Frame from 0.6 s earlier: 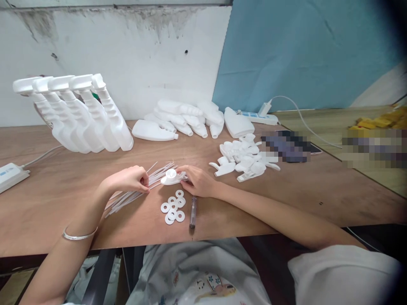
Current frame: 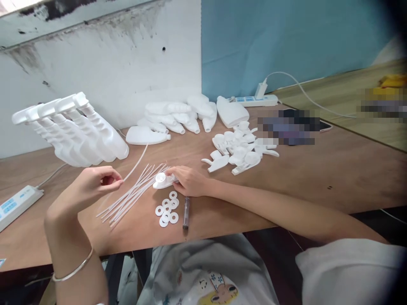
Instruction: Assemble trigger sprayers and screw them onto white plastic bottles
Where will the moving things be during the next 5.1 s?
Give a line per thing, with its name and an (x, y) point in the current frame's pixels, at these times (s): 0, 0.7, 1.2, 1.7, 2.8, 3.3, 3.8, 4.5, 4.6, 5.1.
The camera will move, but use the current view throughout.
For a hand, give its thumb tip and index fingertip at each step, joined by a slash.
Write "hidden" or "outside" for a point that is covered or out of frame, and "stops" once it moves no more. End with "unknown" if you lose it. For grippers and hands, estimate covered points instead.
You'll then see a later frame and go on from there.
white trigger sprayer head: (163, 180) (166, 190) (171, 179) (172, 161) (166, 147) stops
thin white dip tube: (135, 166) (111, 153) (130, 129) (156, 122) (132, 123) (142, 128) (135, 128) (136, 128) (137, 128) (136, 121)
left hand: (124, 183)/(119, 186) (136, 169)/(137, 171) (147, 150)/(147, 152) (160, 129)/(160, 130) (154, 132)/(156, 132) (157, 133)/(155, 136) (155, 133)/(152, 137) (150, 131)/(153, 135) (150, 131)/(153, 135) (154, 131)/(156, 136)
right hand: (176, 181)/(167, 176) (178, 190)/(163, 185) (173, 183)/(172, 174) (175, 165)/(172, 151) (166, 151)/(166, 144) stops

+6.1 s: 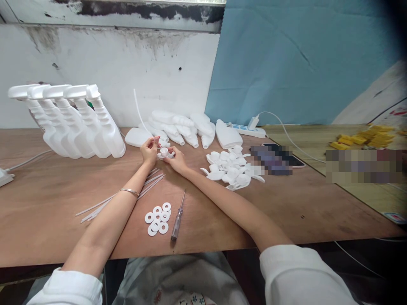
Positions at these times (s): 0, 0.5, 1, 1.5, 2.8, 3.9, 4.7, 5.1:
thin white dip tube: (142, 119) (141, 122) (139, 122) (149, 116) (150, 121) (159, 117) (148, 116) (148, 118)
left hand: (158, 136)/(160, 139) (158, 137)/(161, 139) (158, 137)/(160, 146) (164, 137)/(166, 132) (165, 141)/(163, 139) (168, 146)/(163, 147) stops

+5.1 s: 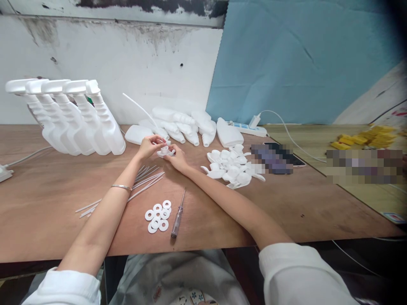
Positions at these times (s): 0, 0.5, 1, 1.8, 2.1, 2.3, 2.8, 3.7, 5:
thin white dip tube: (148, 114) (149, 116) (154, 115) (161, 117) (150, 120) (148, 120) (156, 113) (161, 114) (164, 120)
white plastic bottle: (172, 115) (172, 115) (172, 115) (172, 115) (172, 115) (172, 115) (172, 115) (170, 116) outside
left hand: (168, 144)/(165, 143) (167, 146)/(166, 144) (167, 146)/(168, 145) (169, 155)/(171, 152) (168, 155)/(169, 153) (168, 154)/(169, 153) (170, 156)/(170, 152) stops
right hand: (164, 156)/(166, 150) (168, 142)/(167, 139) (162, 139)/(160, 141) (163, 143)/(163, 141) (162, 142)/(163, 146) (163, 143)/(164, 147) (163, 143)/(164, 146) (183, 124)/(185, 111) (133, 65)/(141, 71)

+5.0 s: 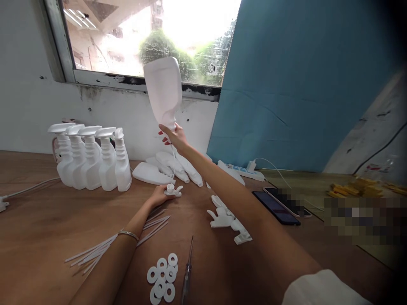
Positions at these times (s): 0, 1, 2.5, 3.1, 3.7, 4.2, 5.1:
white trigger sprayer head: (172, 191) (157, 195) (148, 198) (142, 197) (147, 198) stops
white plastic bottle: (164, 91) (210, 186) (202, 192) (190, 214) (199, 202) stops
left hand: (177, 197)/(175, 191) (163, 185)/(166, 188) (156, 187)/(156, 194) (151, 187)/(149, 193) (156, 189)/(155, 195) (156, 188)/(155, 193) (155, 189)/(155, 190)
right hand: (159, 124)/(163, 127) (180, 188)/(180, 187) (229, 196)/(234, 177) (205, 238)/(225, 212) (225, 205)/(228, 187) stops

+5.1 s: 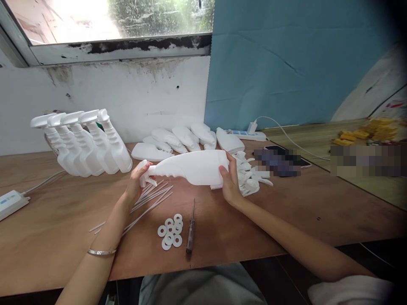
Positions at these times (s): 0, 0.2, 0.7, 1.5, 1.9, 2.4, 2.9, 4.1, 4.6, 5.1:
white trigger sprayer head: (145, 173) (146, 174) (145, 174) (146, 174) (147, 175) (147, 174) (147, 176) (143, 172) (143, 177) (135, 167)
white plastic bottle: (195, 168) (195, 168) (196, 168) (196, 167) (197, 169) (197, 169) (196, 170) (194, 169) (190, 192) (188, 173)
left hand: (151, 164)/(152, 165) (153, 166)/(152, 166) (154, 164)/(154, 168) (154, 167)/(154, 167) (156, 164)/(157, 169) (156, 165)/(157, 167) (157, 167)/(156, 172) (150, 164)/(150, 171) (150, 170)/(154, 168) (136, 168)/(133, 153)
right hand: (222, 165)/(224, 151) (220, 166)/(223, 151) (221, 167)/(224, 151) (222, 167)/(226, 150) (222, 170)/(227, 150) (223, 171)/(229, 150) (221, 172)/(227, 151) (220, 170)/(225, 151) (207, 216)/(211, 198) (213, 174)/(219, 158)

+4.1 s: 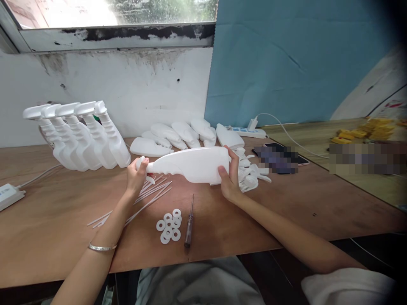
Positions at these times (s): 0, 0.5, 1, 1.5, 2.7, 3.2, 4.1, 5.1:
white trigger sprayer head: (142, 167) (142, 172) (133, 162) (134, 162) (141, 164) (140, 161) (138, 162) (125, 159)
white plastic bottle: (194, 164) (189, 187) (188, 168) (184, 171) (192, 166) (191, 165) (192, 167) (184, 167)
left hand: (149, 159)/(149, 166) (149, 165)/(153, 164) (135, 163)/(131, 148) (137, 170)/(130, 145) (155, 164)/(155, 168) (157, 166)/(155, 172) (149, 157)/(152, 168) (150, 163)/(144, 143)
right hand: (220, 166)/(226, 147) (206, 211)/(210, 194) (213, 170)/(219, 154) (210, 166)/(207, 163) (217, 161)/(219, 149) (217, 159)/(214, 153) (219, 163)/(221, 150) (210, 166)/(210, 156)

